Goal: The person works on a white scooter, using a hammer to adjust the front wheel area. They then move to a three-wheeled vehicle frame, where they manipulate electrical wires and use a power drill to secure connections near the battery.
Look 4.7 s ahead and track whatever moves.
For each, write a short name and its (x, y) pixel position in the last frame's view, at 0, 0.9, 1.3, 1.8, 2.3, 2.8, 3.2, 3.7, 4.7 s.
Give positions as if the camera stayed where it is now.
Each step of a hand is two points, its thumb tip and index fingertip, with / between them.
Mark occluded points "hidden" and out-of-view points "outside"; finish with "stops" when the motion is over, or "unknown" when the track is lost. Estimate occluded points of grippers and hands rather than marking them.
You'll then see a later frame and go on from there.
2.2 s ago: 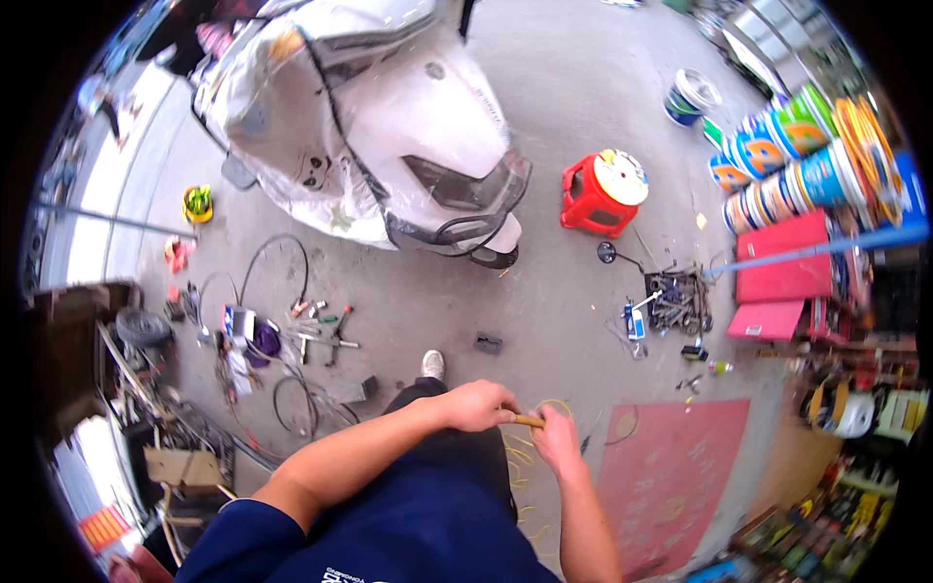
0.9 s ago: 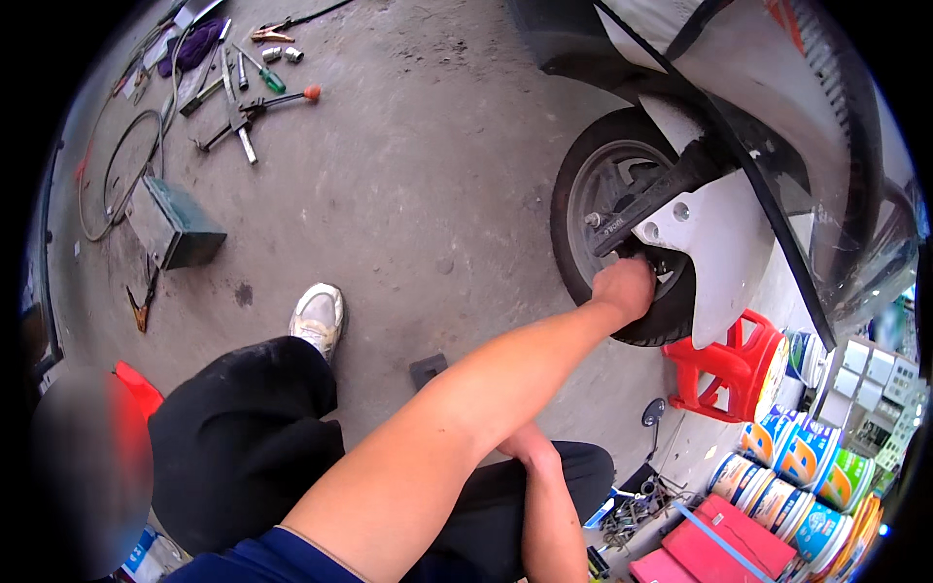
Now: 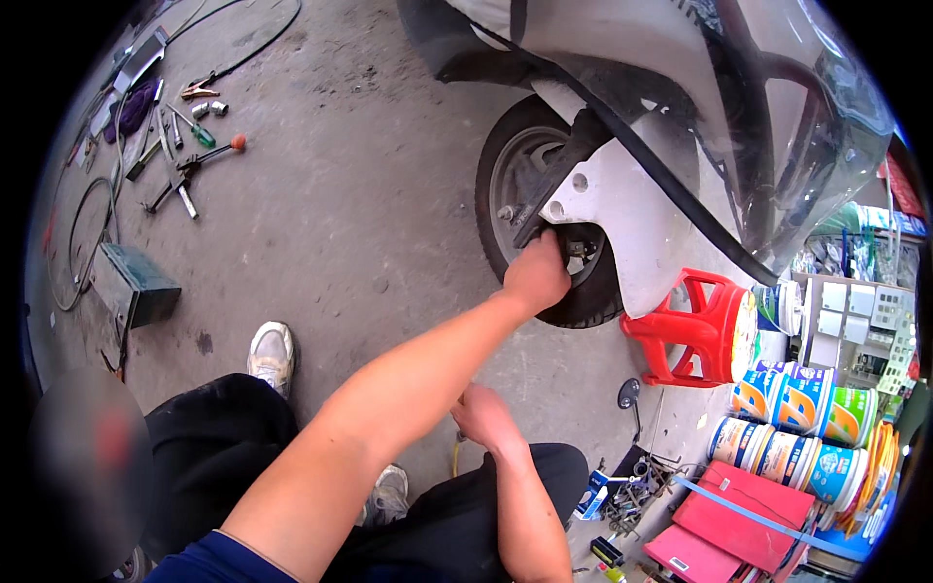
yellow air hose with inflator nozzle: (458, 442) (523, 366) (530, 336) (542, 250) (535, 251) hidden hidden hidden hidden
left hand: (558, 273)/(556, 253) (548, 263)/(547, 280) (539, 292)/(542, 316) (572, 255)/(558, 257) (579, 257)/(565, 260) (584, 260)/(572, 266) stops
right hand: (444, 397)/(455, 400) (506, 371)/(512, 382) (516, 337)/(516, 354) (604, 303)/(624, 294) (601, 300)/(627, 289) stops

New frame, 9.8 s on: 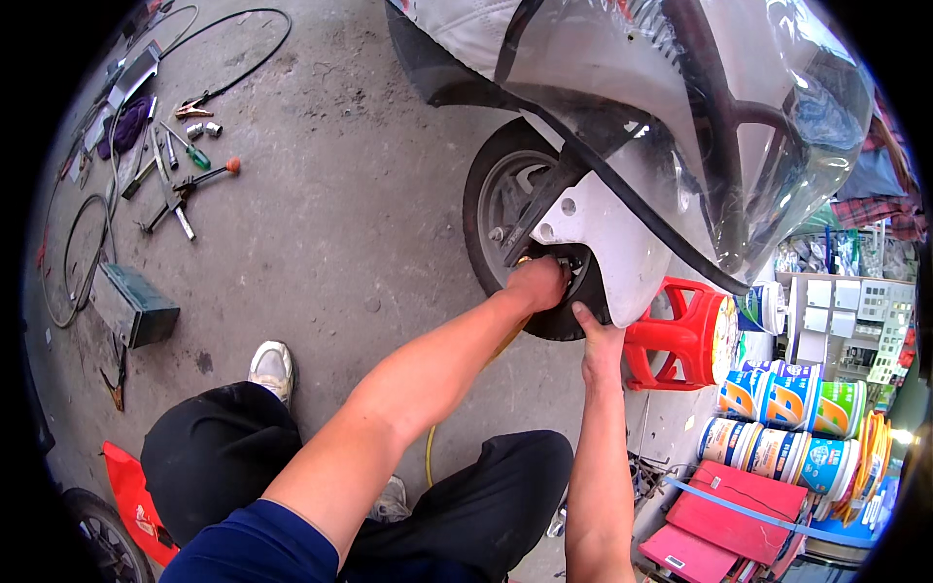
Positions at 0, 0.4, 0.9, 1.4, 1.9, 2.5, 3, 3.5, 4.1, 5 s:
yellow air hose with inflator nozzle: (523, 261) (521, 262) (525, 354) (599, 405) (574, 379) (560, 373) (571, 419) outside hidden hidden
left hand: (563, 274)/(553, 280) (566, 276)/(556, 279) (512, 301)/(520, 310) (528, 237)/(526, 247) (537, 235)/(536, 236) (525, 235)/(523, 234) (527, 260)/(524, 250) (95, 434)/(89, 417) unknown
right hand: (574, 308)/(611, 283) (574, 307)/(612, 286) (518, 352)/(502, 370) (593, 391)/(575, 406) (564, 371)/(545, 385) (554, 364)/(531, 375) (558, 406)/(545, 428) outside (765, 473)/(749, 492) (400, 22)/(421, 39)

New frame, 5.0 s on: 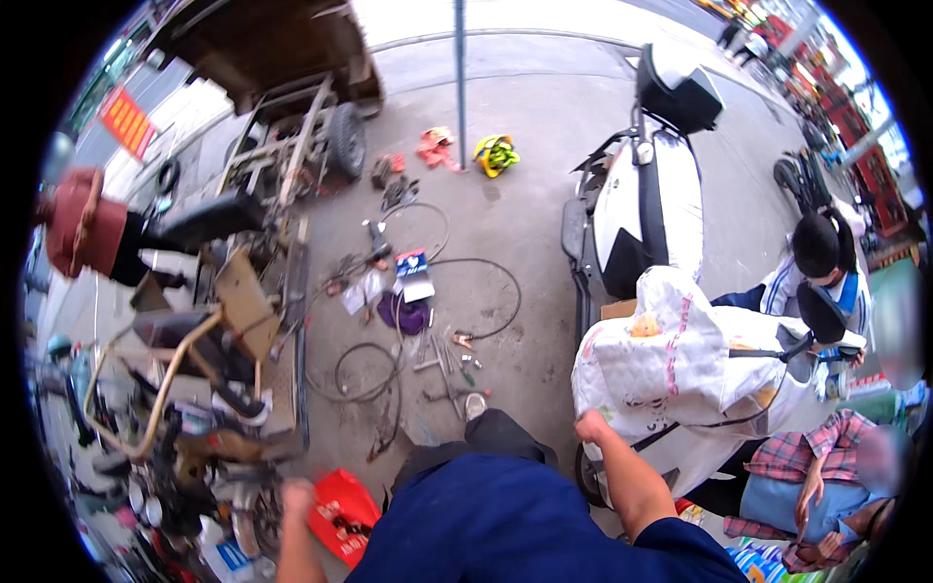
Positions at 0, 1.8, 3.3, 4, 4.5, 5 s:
left hand: (308, 485)/(308, 488) (511, 285)/(513, 286) (191, 218)/(173, 242) (209, 200)/(201, 223) (450, 177)/(454, 177) (340, 217)/(344, 226)
right hand: (572, 430)/(576, 428) (409, 134)/(410, 137) (282, 162)/(285, 161) (292, 181)/(297, 179) (270, 186)/(269, 191) (241, 183)/(241, 189)

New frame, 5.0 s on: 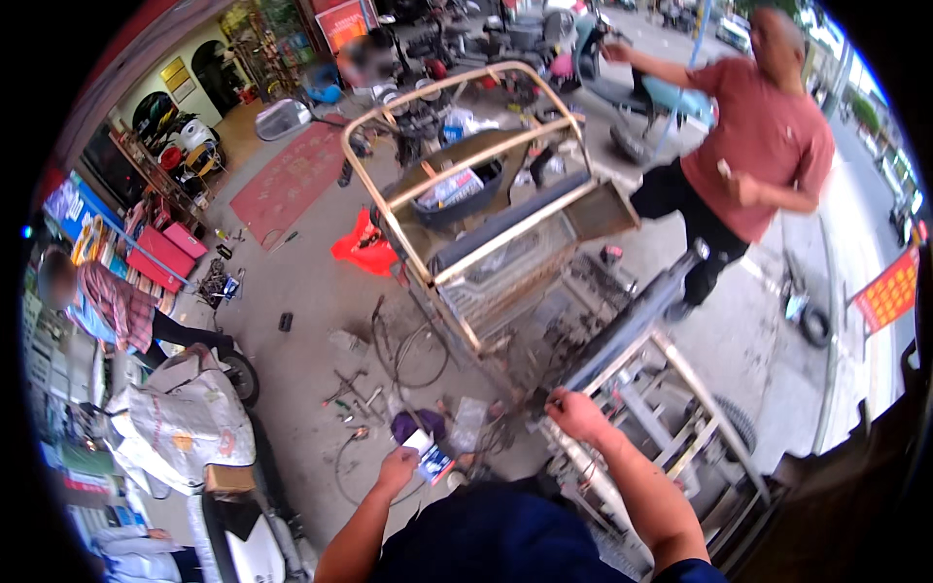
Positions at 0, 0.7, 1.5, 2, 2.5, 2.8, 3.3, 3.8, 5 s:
left hand: (416, 462)/(414, 457) (408, 481)/(406, 478) (363, 505)/(359, 504) (442, 463)/(442, 463) (445, 469)/(444, 470) (449, 472)/(448, 472) (443, 483)/(443, 484) (470, 480)/(466, 483) (596, 477)/(597, 471)
right hand: (548, 412)/(553, 408) (598, 523)/(599, 527) (577, 529)/(576, 536) (584, 518)/(581, 521) (605, 483)/(603, 485) (590, 496)/(586, 499) (587, 503)/(583, 507) (592, 499)/(588, 503) (614, 488)/(613, 485)

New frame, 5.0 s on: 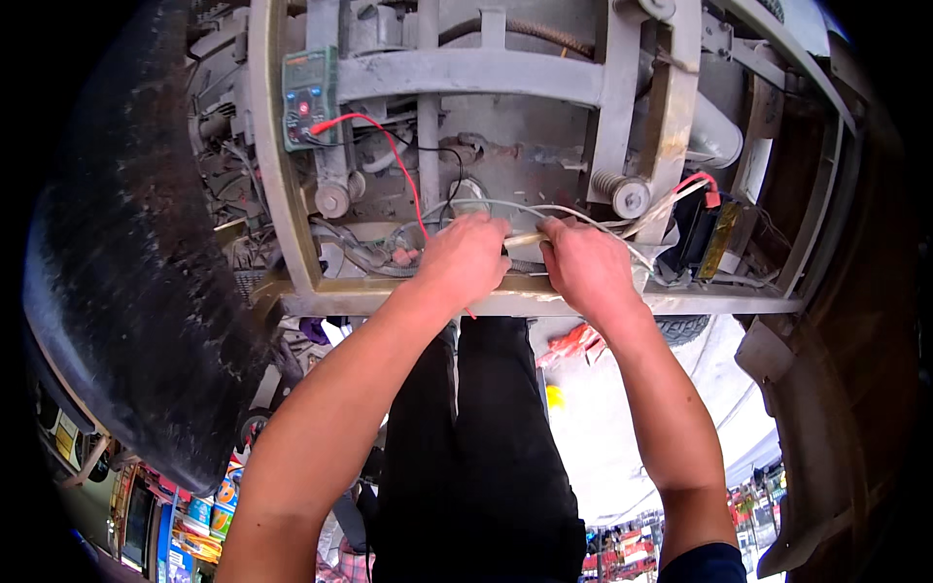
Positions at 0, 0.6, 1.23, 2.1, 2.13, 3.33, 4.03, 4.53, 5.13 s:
white plastic inline fuse holder: (523, 239) (526, 248) (524, 241) (523, 229) (523, 229) (523, 250) (483, 257) (504, 274) (537, 268)
wire with reddish plug connector: hidden (574, 222) (574, 222) (574, 222) (574, 222) (569, 234) (646, 292) (563, 223) (563, 223)
left hand: (501, 251)/(497, 233) (507, 270)/(504, 254) (505, 259)/(506, 253) (499, 235)/(502, 245) (499, 235)/(501, 246) (502, 255)/(510, 249) (479, 278)/(489, 250) (487, 276)/(503, 260) (492, 273)/(494, 263)
right hand: (557, 245)/(553, 235) (549, 259)/(553, 237) (537, 241)/(522, 262) (532, 239)/(516, 256) (532, 239)/(516, 256) (580, 251)/(575, 246) (667, 314)/(660, 298) (507, 304)/(518, 259) (539, 275)/(553, 259)

